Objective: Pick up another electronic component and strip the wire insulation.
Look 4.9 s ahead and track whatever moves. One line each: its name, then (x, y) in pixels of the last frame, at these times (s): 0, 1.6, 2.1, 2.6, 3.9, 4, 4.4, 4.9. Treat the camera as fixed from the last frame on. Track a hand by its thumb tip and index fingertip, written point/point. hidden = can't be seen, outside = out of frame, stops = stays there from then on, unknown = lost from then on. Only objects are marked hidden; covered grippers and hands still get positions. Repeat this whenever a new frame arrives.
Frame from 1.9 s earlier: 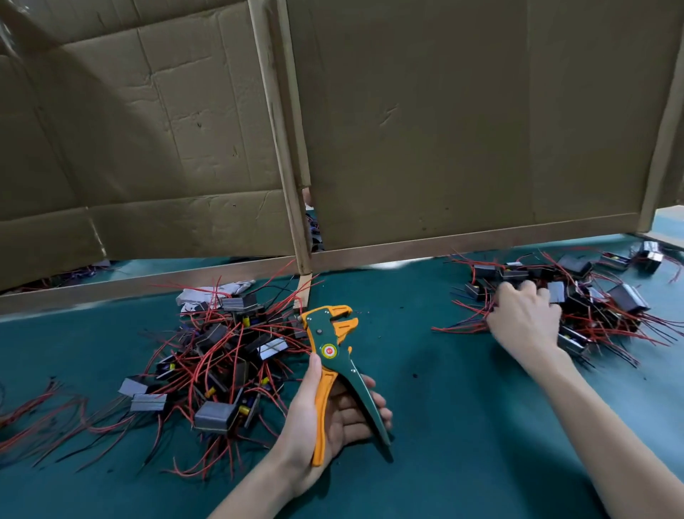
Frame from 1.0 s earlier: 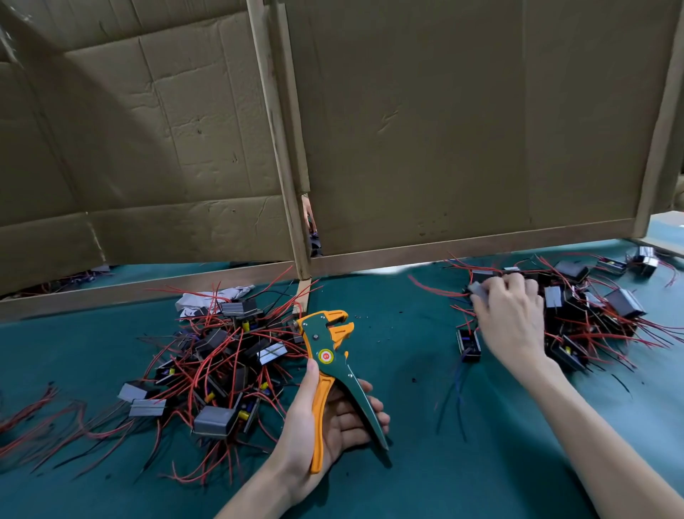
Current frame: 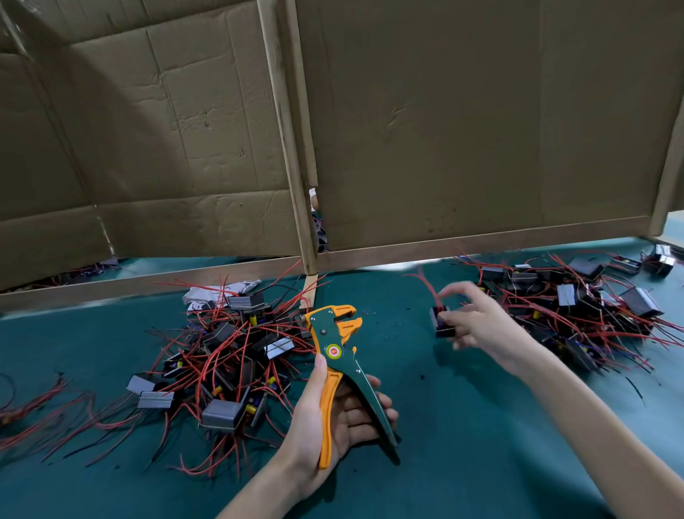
green and orange wire stripper: (338, 362) (347, 364) (360, 374) (356, 376) stops
black component with red wires: (441, 321) (417, 336) (433, 345) (426, 349) (414, 342) (414, 341) (419, 337) (314, 283)
left hand: (324, 354)/(380, 389) (331, 357)/(387, 395) (343, 358)/(396, 402) (342, 329)/(386, 378) unknown
right hand: (440, 317)/(436, 303) (406, 315)/(401, 326) (412, 324)/(428, 338) (407, 328)/(416, 343) (395, 317)/(402, 334) (395, 317)/(402, 333) (404, 308)/(410, 329) (311, 292)/(309, 277)

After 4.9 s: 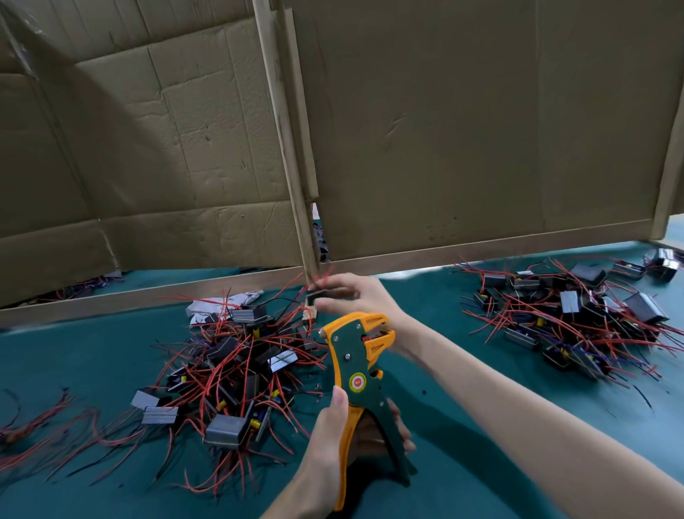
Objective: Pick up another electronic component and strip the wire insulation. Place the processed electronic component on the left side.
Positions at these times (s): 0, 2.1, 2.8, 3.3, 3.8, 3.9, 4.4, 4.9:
green and orange wire stripper: (359, 391) (478, 344) (481, 310) (451, 329) (426, 347) (428, 345) (427, 347) (428, 354)
black component with red wires: hidden (509, 243) (381, 365) (381, 361) (362, 351) (364, 353) (364, 356) (356, 361)
left hand: (360, 395)/(402, 416) (488, 232)/(468, 197) (396, 357)/(396, 341) (382, 340)/(389, 326) (366, 314)/(375, 318) (370, 315)/(377, 320) (367, 315)/(379, 325) (367, 323)/(375, 328)
right hand: (314, 305)/(312, 290) (442, 334)/(433, 334) (455, 326)/(451, 321) (438, 359)/(424, 352) (412, 376)/(395, 375) (412, 375)/(395, 370) (416, 389)/(395, 383) (395, 397)/(410, 400)

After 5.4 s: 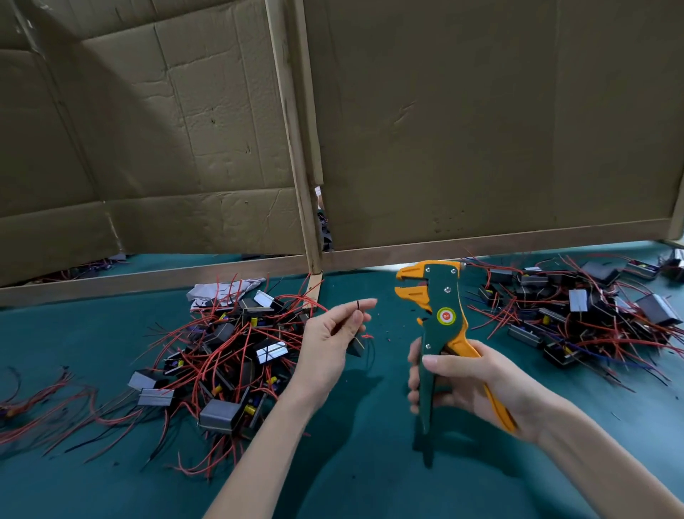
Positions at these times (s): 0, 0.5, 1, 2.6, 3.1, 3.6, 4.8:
green and orange wire stripper: (445, 326) (433, 340) (432, 347) (443, 332) (450, 331) (456, 330) (498, 326)
black component with red wires: (355, 345) (338, 326) (341, 326) hidden hidden hidden hidden
black component with red wires: hidden hidden hidden hidden hidden (511, 198) (385, 372)
left hand: (361, 313)/(375, 303) (367, 309)/(374, 306) (370, 316)/(377, 316) (324, 229)/(305, 228) unknown
right hand: (420, 368)/(405, 364) (417, 392)/(403, 383) (409, 395)/(411, 392) (420, 343)/(415, 354) unknown

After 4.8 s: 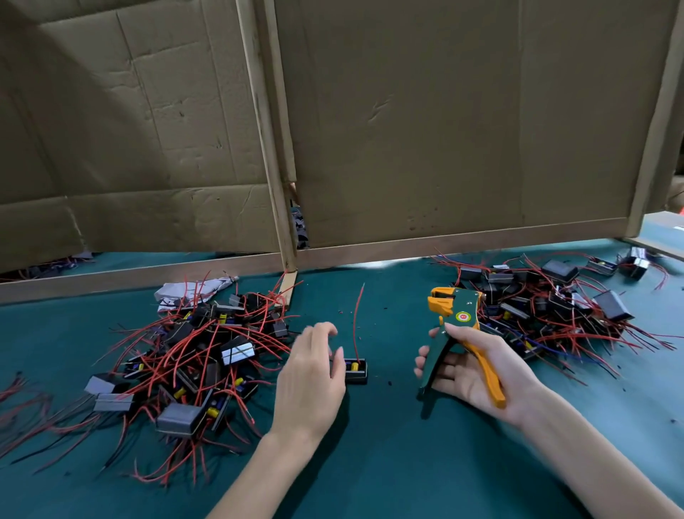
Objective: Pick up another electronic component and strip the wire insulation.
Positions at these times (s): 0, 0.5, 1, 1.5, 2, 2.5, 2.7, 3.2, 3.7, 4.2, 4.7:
green and orange wire stripper: (462, 323) (457, 322) (426, 346) (422, 351) (420, 353) (420, 356) (420, 357) (424, 352) (426, 354) (419, 365) (421, 358)
black component with red wires: (353, 370) (352, 361) (349, 370) (342, 366) (336, 372) (335, 365) (337, 365) (337, 365) (331, 361) (333, 372) (334, 375)
left hand: (340, 349)/(337, 332) (349, 340)/(344, 329) (351, 334)/(348, 328) (343, 331)/(342, 335) (346, 341)/(352, 340) (344, 329)/(352, 328) (347, 329)/(356, 327) (350, 326)/(356, 326) (347, 328)/(355, 327) (354, 331)/(362, 338) (353, 333)/(364, 338)
right hand: (440, 332)/(426, 335) (435, 334)/(421, 340) (403, 370)/(392, 373) (402, 379)/(388, 381) (402, 381)/(390, 381) (401, 395)/(387, 386) (402, 402)/(389, 389) (393, 394)/(412, 410) (403, 408)/(389, 394) (396, 420)/(388, 409) (381, 409)/(412, 429)

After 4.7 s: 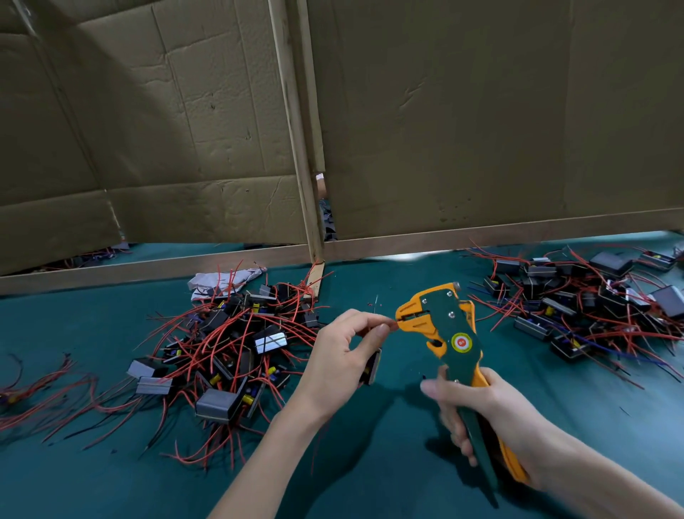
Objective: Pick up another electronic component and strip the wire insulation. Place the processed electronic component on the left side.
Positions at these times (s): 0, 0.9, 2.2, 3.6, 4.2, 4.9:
green and orange wire stripper: (463, 352) (481, 328) (515, 352) (502, 319) (469, 348) (467, 351)
black component with blue and brown wires: (531, 329) (531, 329) (539, 214) (375, 341) (383, 333) (370, 336)
left hand: (389, 325)/(400, 330) (365, 253)/(356, 233) (538, 219)/(525, 208) (376, 317)/(383, 310) (402, 323)/(406, 321) (394, 326)/(397, 324)
right hand: (422, 403)/(453, 426) (448, 360)/(440, 348) (470, 348)/(462, 346) (477, 354)/(458, 337) (456, 403)/(433, 381) (433, 403)/(452, 407)

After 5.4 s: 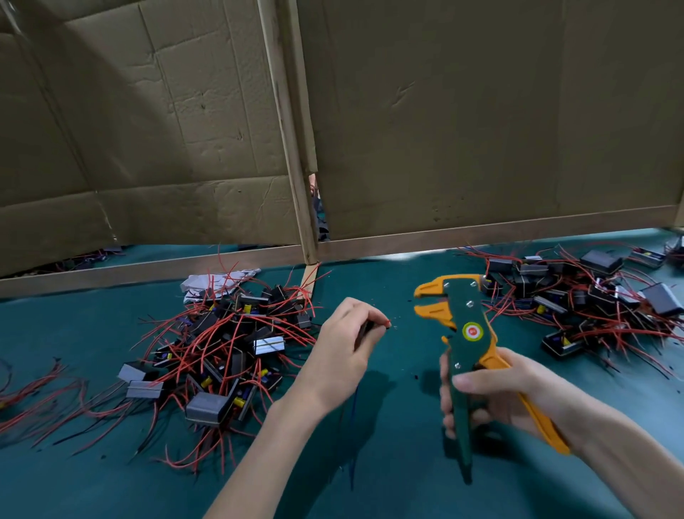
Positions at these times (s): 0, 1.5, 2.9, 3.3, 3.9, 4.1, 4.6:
green and orange wire stripper: (472, 340) (474, 337) (480, 337) (512, 328) (505, 326) stops
black component with blue and brown wires: (363, 332) (351, 317) hidden hidden hidden hidden hidden
black component with red wires: hidden hidden (504, 285) (427, 306) (398, 341) (395, 345) (399, 340)
left hand: (381, 324)/(388, 326) (361, 313)/(372, 288) (460, 258)/(469, 256) (382, 280)/(395, 272) (411, 345)/(408, 342) (413, 343)/(405, 338) (412, 343)/(415, 344)
right hand: (452, 397)/(435, 380) (447, 380)/(428, 366) (460, 366)/(447, 368) (477, 342)/(474, 344) (476, 345)/(464, 344) (477, 346)/(464, 345) (475, 348)/(461, 349)

